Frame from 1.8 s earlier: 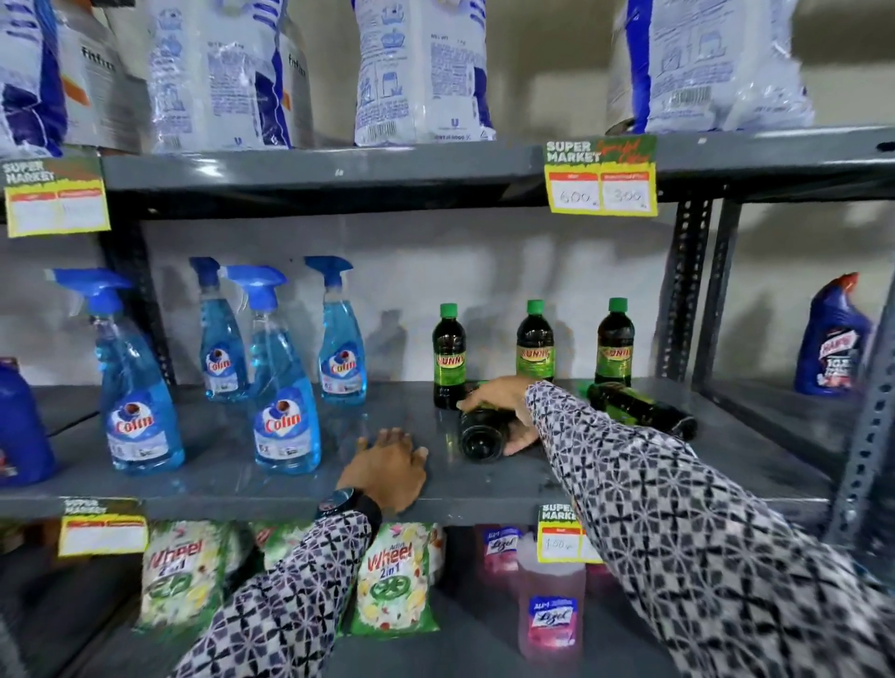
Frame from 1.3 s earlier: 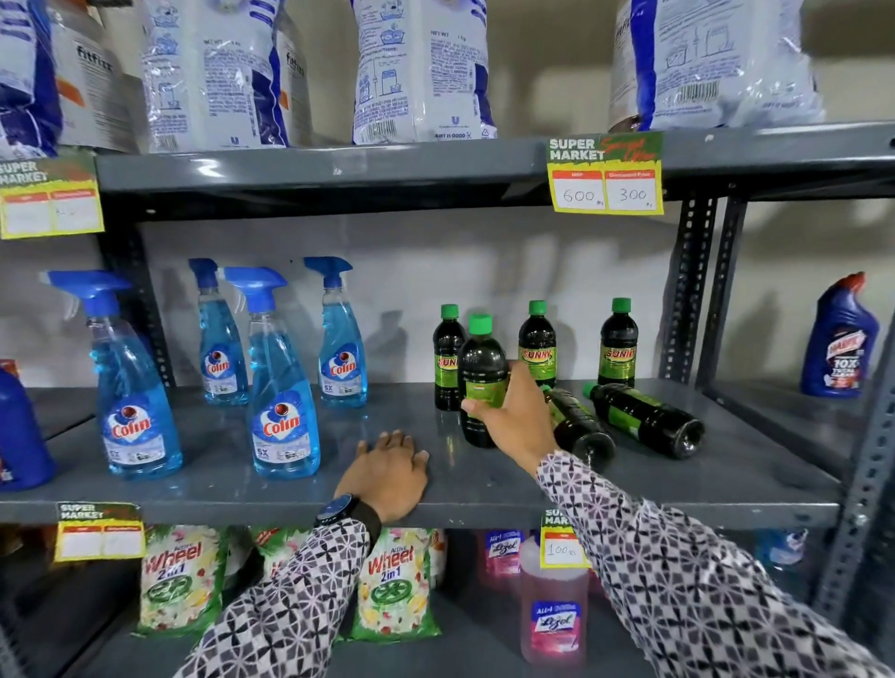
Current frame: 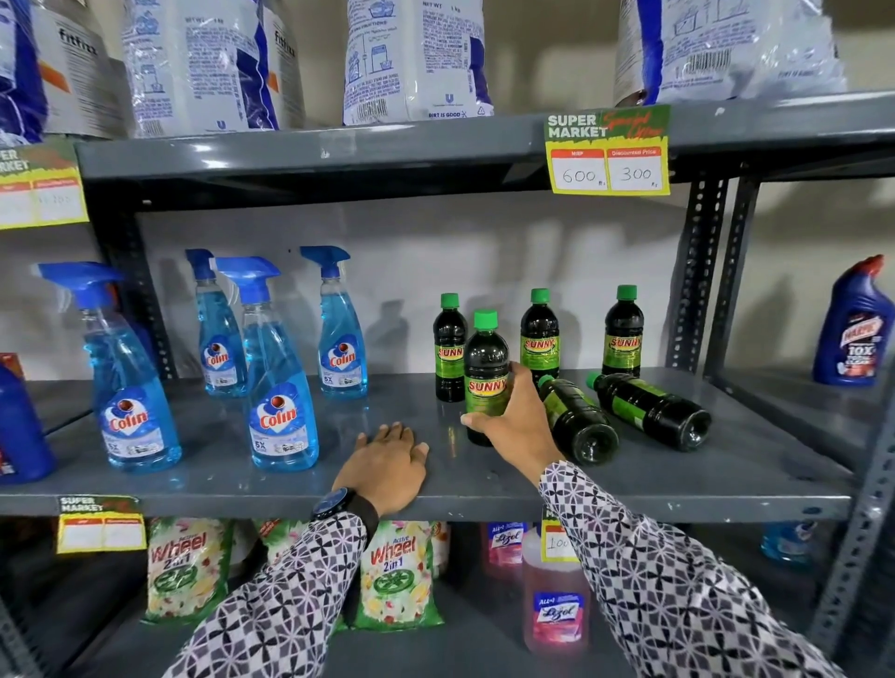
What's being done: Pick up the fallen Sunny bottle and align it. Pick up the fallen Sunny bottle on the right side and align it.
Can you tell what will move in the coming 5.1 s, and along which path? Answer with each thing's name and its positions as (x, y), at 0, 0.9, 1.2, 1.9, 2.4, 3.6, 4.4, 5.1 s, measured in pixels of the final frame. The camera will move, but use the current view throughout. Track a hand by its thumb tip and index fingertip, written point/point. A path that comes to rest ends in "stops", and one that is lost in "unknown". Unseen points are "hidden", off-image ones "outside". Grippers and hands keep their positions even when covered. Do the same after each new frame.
dark Sunny bottle with green cap: (487, 382) (488, 412) stops
dark Sunny bottle with green cap: (575, 418) (575, 418) (575, 418) (577, 384) (595, 378) (590, 377) (613, 410) (617, 411)
left hand: (420, 445)/(408, 427) (420, 446)/(410, 430) (430, 441)/(427, 442) (438, 442)/(430, 429) stops
right hand: (461, 420)/(497, 369) (461, 470)/(504, 412) (572, 372)/(583, 358) (557, 384)/(576, 387) (565, 399)/(603, 371) (559, 410)/(607, 357) (597, 465)/(620, 406) (635, 411)/(653, 412)

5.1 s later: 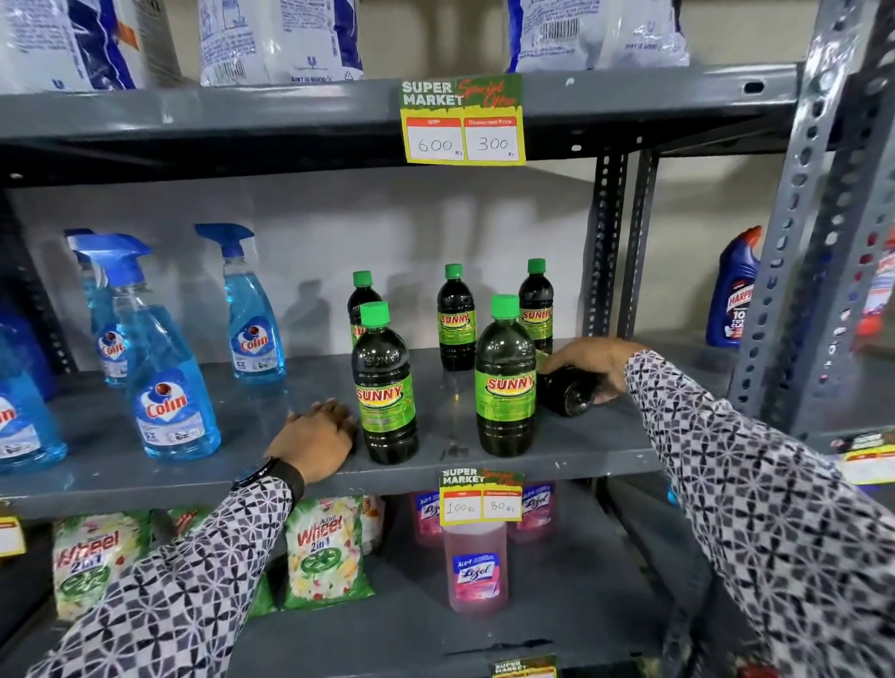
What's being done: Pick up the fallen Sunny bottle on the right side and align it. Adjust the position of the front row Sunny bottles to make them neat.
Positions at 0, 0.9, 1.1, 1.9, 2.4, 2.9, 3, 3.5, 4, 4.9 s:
dark Sunny bottle with green cap: (383, 387) (383, 387) (383, 387) (383, 387) (383, 387) (383, 387) (383, 387) (378, 386) (353, 390) (347, 390)
dark Sunny bottle with green cap: (558, 384) (601, 341) (599, 341) (606, 343) (618, 371) stops
left hand: (349, 420)/(348, 408) (349, 422)/(350, 410) (349, 421)/(350, 411) (358, 426)/(357, 412) (348, 424)/(348, 417) (332, 413)/(343, 406) (332, 415)/(339, 391) (369, 435)/(359, 380) (333, 443)/(327, 386) (395, 439)/(399, 412)
right hand: (534, 379)/(555, 380) (570, 365)/(616, 338) (586, 368)/(603, 337) (586, 372)/(619, 336) (602, 413)/(616, 367) (638, 389)/(677, 362) (643, 392)/(660, 375) (383, 443)/(399, 384) (364, 444)/(376, 385) (509, 435)/(517, 391)

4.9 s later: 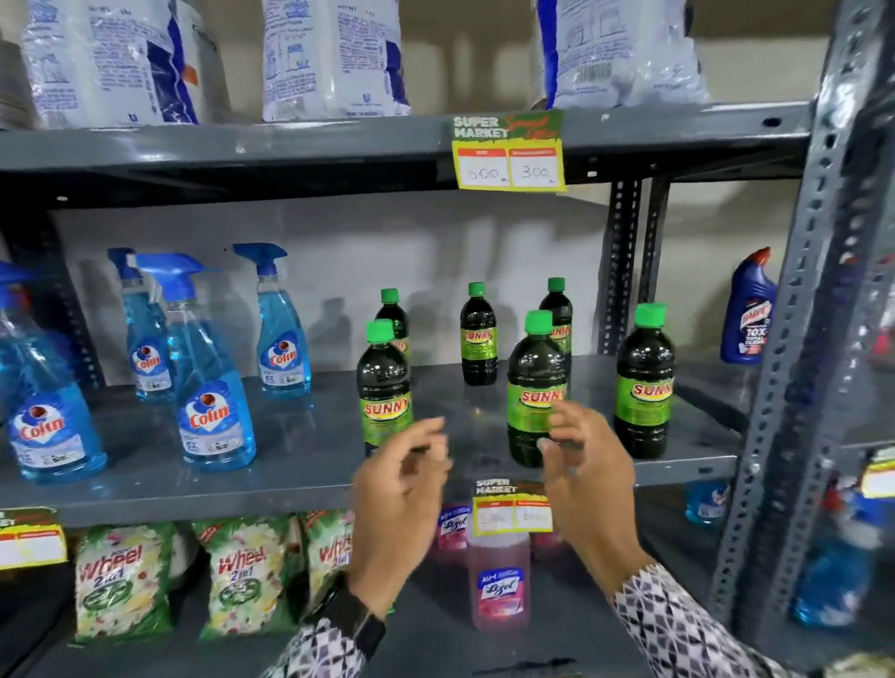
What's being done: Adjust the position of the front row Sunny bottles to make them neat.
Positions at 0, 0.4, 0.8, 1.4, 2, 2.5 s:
dark Sunny bottle with green cap: (537, 391) (524, 388) (507, 392) stops
dark Sunny bottle with green cap: (645, 384) (645, 384) (645, 384) (645, 384) (633, 382) (622, 383)
left hand: (439, 446)/(441, 420) (515, 429)/(497, 370) (493, 439)/(478, 383) (473, 431)/(468, 397) (630, 422)/(611, 382) (620, 429)/(598, 381)
right hand: (543, 445)/(550, 402) (534, 442)/(540, 387) (522, 444)/(526, 389) (548, 446)/(557, 388) (642, 431)/(651, 388) (636, 434)/(643, 385)

